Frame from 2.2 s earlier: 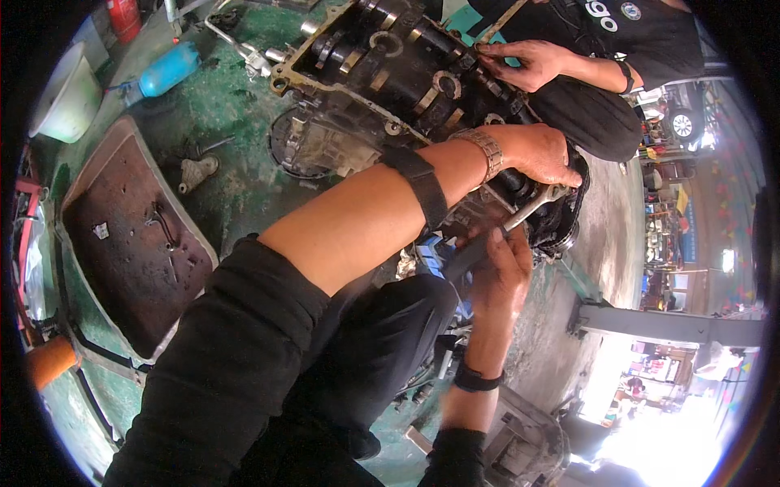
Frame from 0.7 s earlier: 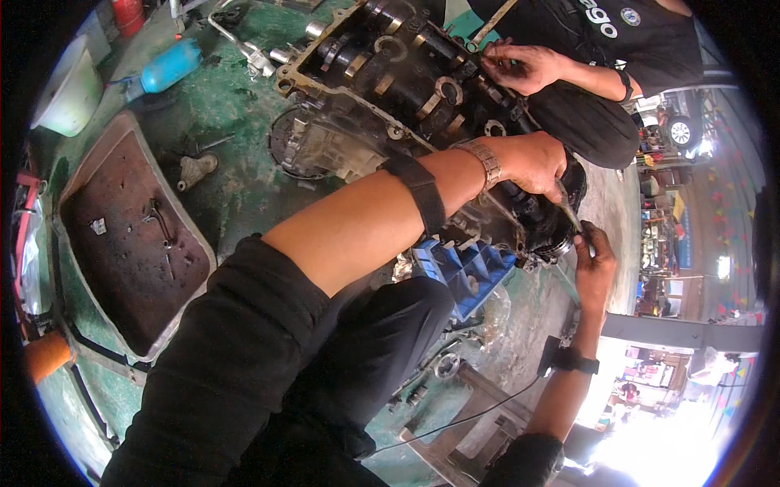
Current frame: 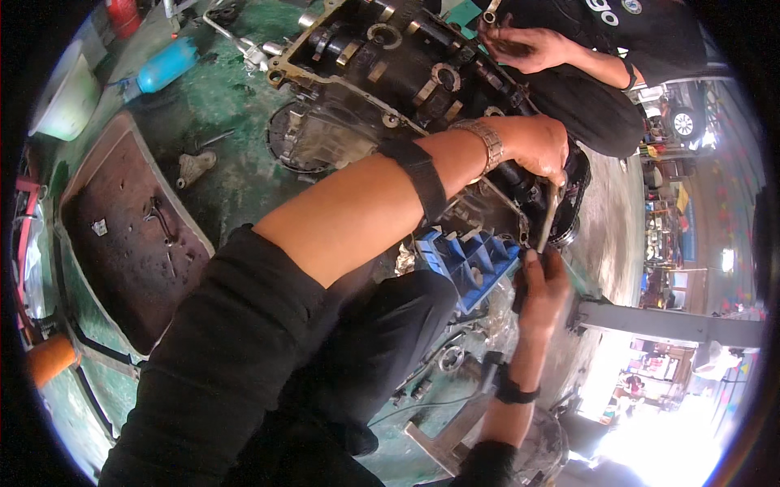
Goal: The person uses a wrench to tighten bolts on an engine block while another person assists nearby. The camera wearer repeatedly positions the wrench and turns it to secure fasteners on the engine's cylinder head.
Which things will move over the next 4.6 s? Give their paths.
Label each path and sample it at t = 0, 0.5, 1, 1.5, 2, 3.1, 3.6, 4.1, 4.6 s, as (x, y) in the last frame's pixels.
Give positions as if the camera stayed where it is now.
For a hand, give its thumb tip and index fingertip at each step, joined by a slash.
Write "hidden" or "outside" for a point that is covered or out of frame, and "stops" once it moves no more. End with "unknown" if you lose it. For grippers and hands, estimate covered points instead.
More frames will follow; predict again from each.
ratchet wrench with black grip: (544, 237) (501, 210) (549, 234) (571, 226) (577, 212) (499, 209) (539, 237) (561, 235) (570, 223)
left hand: (558, 184)/(551, 174) (556, 178)/(547, 175) (569, 187)/(557, 177) (557, 191)/(550, 175) (562, 192)/(546, 171) (561, 180)/(544, 172) (573, 174)/(547, 168) (575, 174)/(549, 169) (565, 185)/(550, 174)
right hand: (531, 253)/(530, 246) (482, 200)/(482, 182) (535, 240)/(535, 231) (570, 242)/(573, 234) (580, 222)/(587, 214) (475, 194)/(487, 182) (519, 238)/(522, 231) (545, 251)/(545, 245) (564, 243)/(568, 231)

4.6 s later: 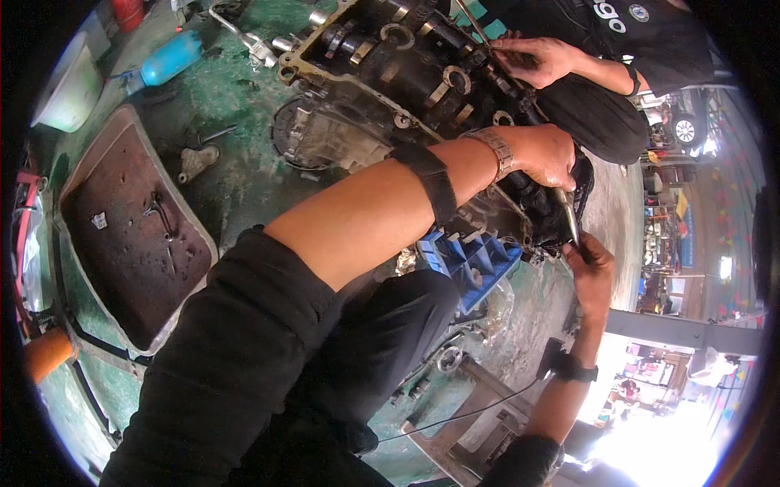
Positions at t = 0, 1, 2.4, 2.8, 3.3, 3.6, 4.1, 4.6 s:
ratchet wrench with black grip: (573, 228) (530, 234) (563, 238) (578, 227) (582, 218) (559, 237) (521, 226) (519, 237)
right hand: (566, 247)/(570, 235) (512, 230)/(526, 217) (547, 258)/(554, 241) (575, 246)/(583, 232) (584, 231)/(595, 217) (548, 253)/(552, 250) (509, 207)/(507, 204) (499, 226)/(505, 213)

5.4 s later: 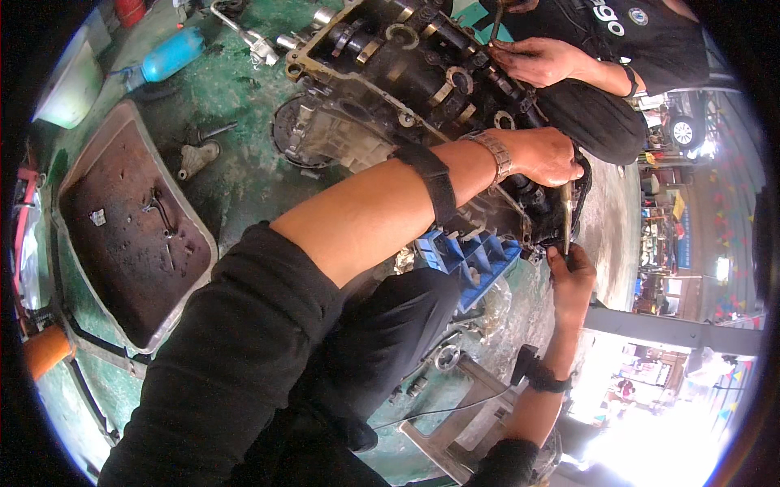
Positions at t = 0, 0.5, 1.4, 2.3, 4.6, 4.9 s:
ratchet wrench with black grip: (567, 236) (579, 227) (578, 217) (574, 218) (548, 241) (522, 227)
left hand: (577, 177)/(555, 173) (567, 194)/(562, 183) (566, 194)/(558, 180) (565, 184)/(552, 176) (564, 183)/(555, 181) (571, 186)/(562, 181)
right hand: (553, 251)/(554, 253) (571, 244)/(575, 239) (574, 227)/(586, 209) (574, 229)/(587, 219) (532, 261)/(532, 249) (509, 227)/(504, 210)

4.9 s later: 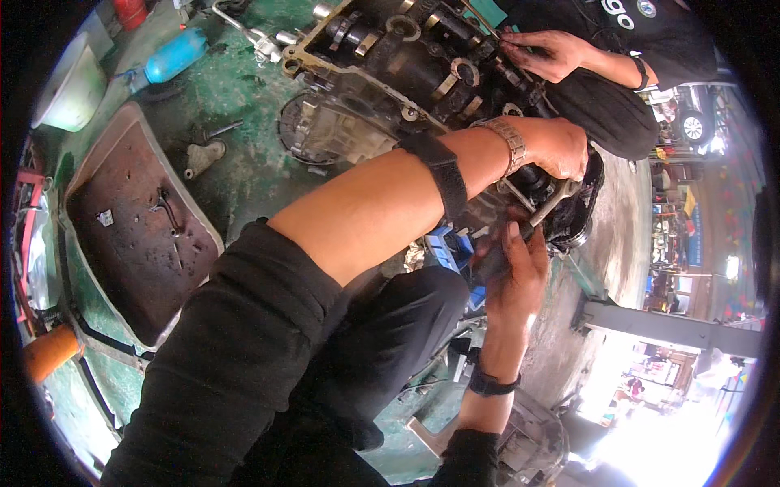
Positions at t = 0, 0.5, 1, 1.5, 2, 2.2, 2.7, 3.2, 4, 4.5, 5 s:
ratchet wrench with black grip: (531, 224) (521, 218) (550, 241) (568, 242) (580, 234) (587, 225) (588, 223) (561, 242) (527, 225) (553, 239) (563, 244)
left hand: (583, 181)/(573, 176) (579, 183)/(568, 176) (599, 176)/(565, 170) (594, 174)/(569, 173) (577, 190)/(572, 181) (575, 194)/(569, 179) (577, 190)/(567, 179) (578, 183)/(570, 177) stops
right hand: (517, 224)/(513, 206) (511, 204)/(507, 188) (531, 238)/(531, 236) (552, 250)/(549, 253) (570, 250)/(571, 244) (585, 240)/(591, 232) (587, 236)/(596, 229) (547, 252)/(550, 248) (510, 208)/(514, 200) (535, 244)/(538, 229) (545, 259)/(548, 242)

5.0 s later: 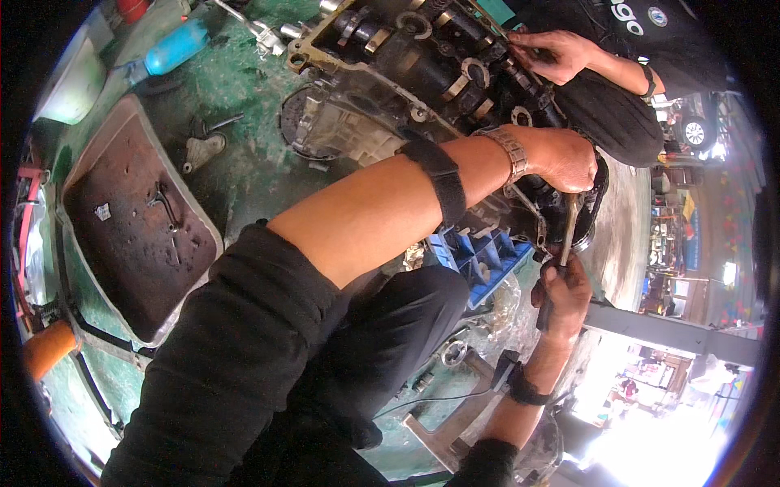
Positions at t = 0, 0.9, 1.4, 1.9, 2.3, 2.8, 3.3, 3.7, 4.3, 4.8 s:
ratchet wrench with black grip: (565, 250) (599, 224) (596, 226) (571, 240) (542, 234) (517, 202) (547, 242) (559, 238) (576, 222) (578, 213)
left hand: (584, 189)/(575, 185) (579, 193)/(571, 181) (583, 188)/(569, 176) (585, 191)/(571, 179) (586, 190)/(574, 178) (575, 184)/(566, 177) (577, 184)/(569, 172) (559, 182)/(568, 166) stops
right hand: (548, 264)/(551, 246) (600, 238)/(609, 229) (595, 234)/(603, 224) (562, 256)/(562, 252) (536, 219)/(524, 215) (514, 180)/(506, 175) (538, 241)/(530, 228) (547, 249)/(541, 235) (570, 239)/(580, 227) (572, 231)/(583, 227)

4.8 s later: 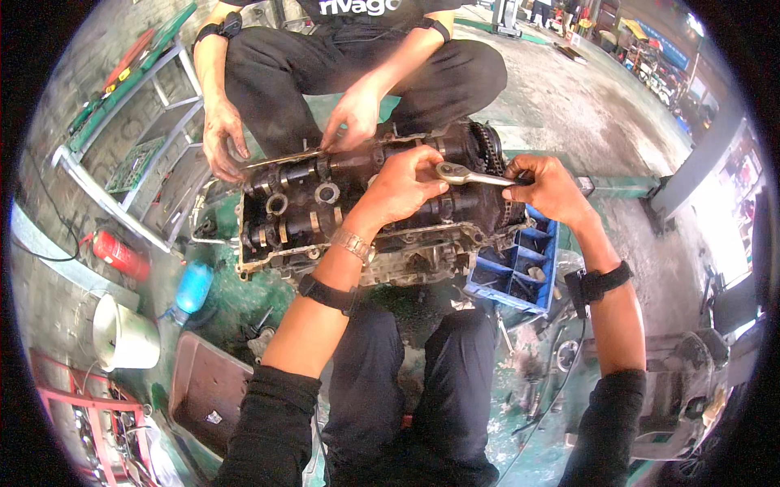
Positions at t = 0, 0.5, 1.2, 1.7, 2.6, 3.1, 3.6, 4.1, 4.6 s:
ratchet wrench with black grip: (497, 181) (496, 180) (498, 174) (501, 176) (501, 181) (498, 209) (454, 240) (433, 239) (496, 222)
left hand: (446, 187)/(444, 166) (448, 193)/(445, 170) (451, 181)/(453, 163) (452, 181)/(453, 165) (455, 184)/(454, 166) (461, 184)/(463, 164) (464, 174)/(470, 163) (461, 179)/(467, 172) (466, 168)/(469, 164)
right hand: (514, 195)/(518, 182) (513, 194)/(516, 182) (510, 186)/(510, 174) (517, 186)/(526, 169) (516, 189)/(526, 163) (506, 232)/(517, 225) (431, 252)/(431, 246) (408, 237)/(406, 235) (486, 244)/(481, 242)

